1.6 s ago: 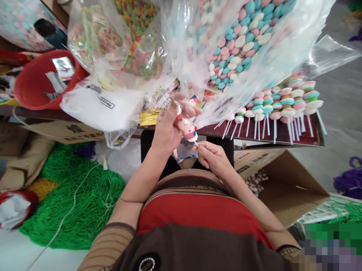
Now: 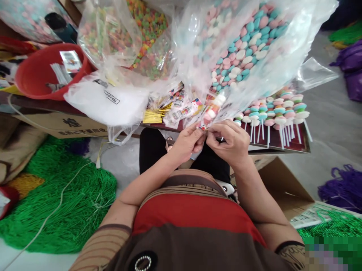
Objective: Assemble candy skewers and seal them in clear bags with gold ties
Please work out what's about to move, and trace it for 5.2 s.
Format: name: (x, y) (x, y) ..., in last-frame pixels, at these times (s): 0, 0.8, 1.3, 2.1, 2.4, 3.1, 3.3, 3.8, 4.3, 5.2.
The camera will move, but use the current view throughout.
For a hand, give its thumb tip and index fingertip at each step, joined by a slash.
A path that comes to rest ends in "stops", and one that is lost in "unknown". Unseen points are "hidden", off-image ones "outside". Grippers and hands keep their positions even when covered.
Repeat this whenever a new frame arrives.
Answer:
pastel candy skewer with blue base: (212, 111) (204, 111) (206, 114) (205, 112) (206, 113) (200, 100) (201, 99) (205, 98) (198, 100) (184, 119)
clear printed candy bag: (213, 109) (204, 109) (206, 112) (205, 109) (207, 111) (200, 95) (201, 94) (204, 93) (197, 95) (182, 118)
left hand: (210, 127)/(206, 128) (203, 127)/(202, 123) (205, 125)/(203, 122) (202, 129)/(203, 129) (203, 126)/(205, 122) (196, 116)/(192, 115) (197, 117)/(193, 117) (195, 119)/(199, 115) (192, 124)/(194, 126) (178, 103)/(184, 107)
right hand: (211, 129)/(205, 132) (208, 124)/(202, 124) (208, 130)/(204, 132) (209, 126)/(204, 124) (208, 128)/(202, 130) (195, 138)/(196, 130) (191, 134)/(189, 131) (198, 131)/(193, 129) (199, 130)/(193, 128) (202, 132)/(199, 122)

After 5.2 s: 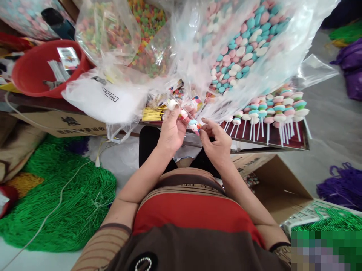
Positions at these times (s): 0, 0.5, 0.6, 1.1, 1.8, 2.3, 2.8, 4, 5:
pastel candy skewer with blue base: (184, 117) (179, 113) (182, 114) (185, 117) (189, 101) (189, 103) (188, 102) (184, 102) (209, 113)
clear printed candy bag: (182, 115) (178, 112) (181, 113) (184, 116) (191, 104) (190, 105) (190, 105) (184, 103) (209, 113)
left hand: (178, 100)/(184, 104) (172, 99)/(180, 103) (174, 101)/(180, 103) (179, 103)/(182, 106) (204, 121)/(203, 122) (200, 127)/(198, 134) (187, 103)/(194, 110) (200, 115)/(197, 124) (200, 129)/(199, 139)
right hand: (202, 130)/(199, 119) (212, 128)/(207, 126) (206, 130)/(201, 129) (205, 130)/(207, 138) (205, 130)/(198, 135) (204, 132)/(198, 137) (201, 133)/(197, 137) (201, 132)/(198, 141) (203, 112)/(205, 107)

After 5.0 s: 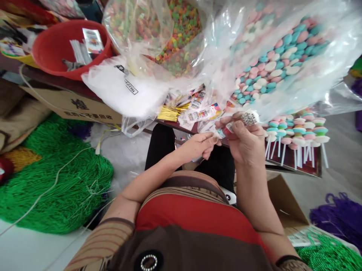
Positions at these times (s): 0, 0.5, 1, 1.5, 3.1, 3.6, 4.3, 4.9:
pastel candy skewer with blue base: (236, 124) (170, 86) (166, 94) (165, 93) (198, 92) (204, 92) (215, 97) (217, 95)
clear printed candy bag: (236, 124) (170, 86) (166, 94) (165, 93) (198, 92) (204, 92) (215, 97) (217, 95)
gold twist tie: hidden hidden hidden (185, 106) (190, 110) (196, 112) (204, 116) (204, 113)
left hand: (221, 137)/(216, 147) (170, 100)/(173, 112) (168, 104)/(171, 110) (168, 101)/(170, 110) (191, 109)/(188, 119) (194, 100)/(193, 118) (203, 111)/(200, 125) (203, 112)/(203, 113)
right hand: (234, 123)/(233, 117) (190, 102)/(185, 103) (187, 101)/(186, 104) (192, 101)/(188, 101) (195, 111)/(193, 116) (195, 110)/(199, 118) (202, 115)/(201, 120) (202, 116)/(201, 119)

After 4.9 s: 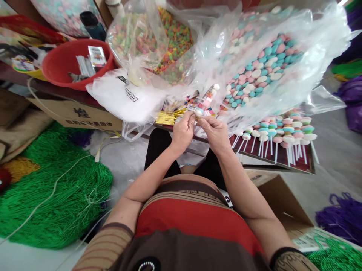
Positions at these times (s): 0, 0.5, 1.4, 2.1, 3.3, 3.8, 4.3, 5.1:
pastel candy skewer with blue base: (208, 99) (224, 119) (210, 147) (244, 127) (262, 165) (262, 211) hidden hidden
clear printed candy bag: (208, 99) (224, 119) (210, 147) (244, 127) (262, 165) (262, 211) hidden hidden
gold twist tie: (198, 116) (201, 119) (218, 119) hidden hidden hidden hidden hidden
left hand: (197, 114)/(197, 116) (205, 118)/(206, 117) (206, 108)/(208, 136) (255, 123)/(232, 145) (239, 159)/(235, 138) unknown
right hand: (196, 118)/(196, 121) (203, 123)/(207, 124) (218, 116)/(211, 123) (257, 119)/(246, 121) (276, 172)/(256, 171) (274, 214)/(268, 212) (269, 189)/(267, 188) (280, 182)/(273, 176)

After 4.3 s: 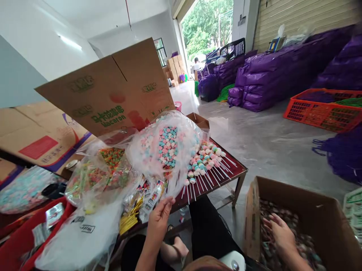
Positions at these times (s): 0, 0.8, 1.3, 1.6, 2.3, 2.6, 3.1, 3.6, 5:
gold twist tie: hidden (234, 190) (227, 207) (212, 205) (174, 202) (176, 200) (167, 185) hidden hidden
clear printed candy bag: hidden hidden hidden hidden (159, 191) (159, 191) (163, 192) (164, 190) (181, 199)
left hand: (169, 203)/(172, 198) (149, 206)/(150, 202) (148, 203)/(147, 201) (146, 202)/(149, 204) (159, 195)/(157, 195) (154, 194)/(155, 194) (160, 194)/(162, 191) (156, 188)/(156, 194) (178, 199)/(179, 199)
right hand: (263, 208)/(265, 206) (243, 202)/(239, 198) (234, 203)/(232, 199) (216, 204)/(215, 204) (178, 206)/(174, 208) (177, 207)/(173, 210) (165, 188)/(166, 186) (166, 183)/(174, 189) (180, 189)/(194, 202)

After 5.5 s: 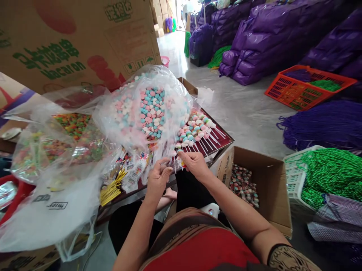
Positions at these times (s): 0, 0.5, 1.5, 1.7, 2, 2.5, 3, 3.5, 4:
clear printed candy bag: (176, 162) (175, 161) (172, 159) (177, 163) (174, 163) (172, 162) (166, 166) (149, 174) (142, 179)
pink, green and white candy skewer: (207, 120) (207, 120) (225, 115) (189, 138) (182, 141) (181, 144) (174, 140) (163, 148) (168, 171)
right hand: (177, 151)/(188, 166) (195, 135)/(195, 142) (214, 135)/(212, 137) (192, 148)/(189, 151) (186, 150)/(181, 155) (182, 155)/(178, 160) (177, 155)/(173, 160) (167, 165)/(167, 168) (179, 177)/(179, 181)

